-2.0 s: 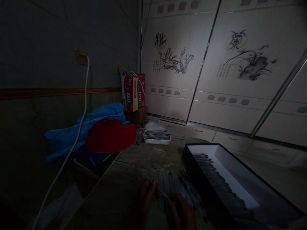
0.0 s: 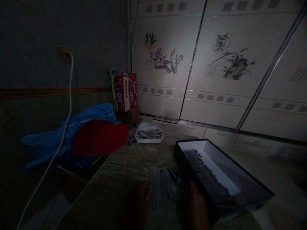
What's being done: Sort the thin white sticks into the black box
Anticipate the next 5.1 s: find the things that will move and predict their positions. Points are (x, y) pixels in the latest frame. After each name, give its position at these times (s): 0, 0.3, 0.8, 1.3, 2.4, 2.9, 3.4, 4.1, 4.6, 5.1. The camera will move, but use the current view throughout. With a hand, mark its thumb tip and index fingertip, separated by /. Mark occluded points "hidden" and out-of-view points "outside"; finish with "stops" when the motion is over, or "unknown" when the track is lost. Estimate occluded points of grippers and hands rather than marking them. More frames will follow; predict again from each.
small bunch of thin sticks: hidden hidden hidden hidden (149, 186) (150, 193) (148, 188) (146, 181) (146, 182) (145, 184)
left hand: (150, 189)/(151, 184) (150, 188)/(154, 184) (147, 183)/(150, 180) (147, 183)/(150, 182) (144, 176)/(147, 183) (149, 181)/(150, 187) unknown
right hand: (190, 195)/(187, 183) (182, 187)/(180, 181) (199, 159)/(197, 159) unknown

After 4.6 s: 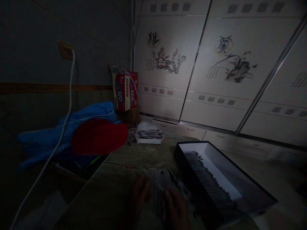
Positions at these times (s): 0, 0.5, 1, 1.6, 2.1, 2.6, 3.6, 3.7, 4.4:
left hand: (148, 181)/(148, 181) (147, 179)/(148, 185) (147, 179)/(149, 185) (147, 180)/(149, 183) (148, 179)/(150, 183) (148, 179)/(150, 183) (143, 177)/(144, 180) (144, 177)/(145, 181) (124, 173)/(129, 176)

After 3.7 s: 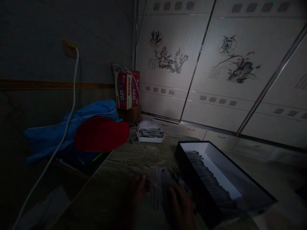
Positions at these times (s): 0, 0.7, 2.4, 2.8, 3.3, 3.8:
small bunch of thin sticks: hidden hidden (191, 154) (202, 140) (154, 183) (150, 188)
left hand: (146, 175)/(147, 179) (127, 169)/(132, 173) (139, 177)/(140, 173) (141, 177)/(141, 173) (152, 179)/(155, 181) (148, 176)/(151, 182)
right hand: (171, 190)/(168, 188) (179, 187)/(176, 192) (188, 158)/(189, 155) (200, 144)/(200, 143) (158, 188)/(155, 186) (156, 194)/(149, 201)

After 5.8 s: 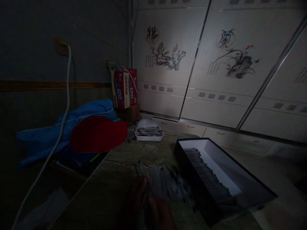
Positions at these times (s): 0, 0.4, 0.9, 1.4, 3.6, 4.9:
right hand: (149, 201)/(146, 200) (153, 198)/(147, 214) (147, 200)/(144, 200) (161, 190)/(159, 190) (158, 197)/(153, 201) (157, 196)/(156, 191)

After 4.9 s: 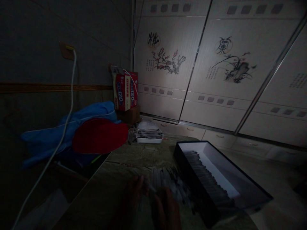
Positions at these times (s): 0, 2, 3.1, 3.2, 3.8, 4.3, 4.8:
pile of thin white sticks: (169, 183) (169, 183) (169, 183) (169, 183) (164, 188) (165, 185) (164, 179)
left hand: (146, 174)/(147, 182) (122, 172)/(125, 174) (145, 187)/(147, 181) (146, 187)/(147, 180) (156, 204)/(156, 178) (155, 203)/(161, 182) (152, 189)/(160, 176)
right hand: (158, 197)/(157, 193) (172, 187)/(169, 191) (181, 183)/(180, 180) (179, 185)/(178, 180) (205, 166)/(202, 165) (167, 194)/(166, 176) (160, 188)/(162, 174)

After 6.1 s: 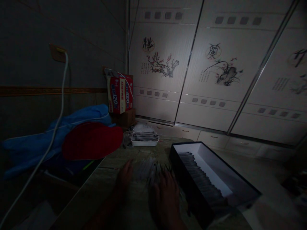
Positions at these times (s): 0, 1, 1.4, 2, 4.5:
small bunch of thin sticks: hidden hidden (189, 162) (156, 192) (127, 192)
left hand: (132, 164)/(134, 159) (129, 184)/(127, 178) (131, 185)/(129, 179) (145, 196)/(150, 203) (131, 186)/(131, 186)

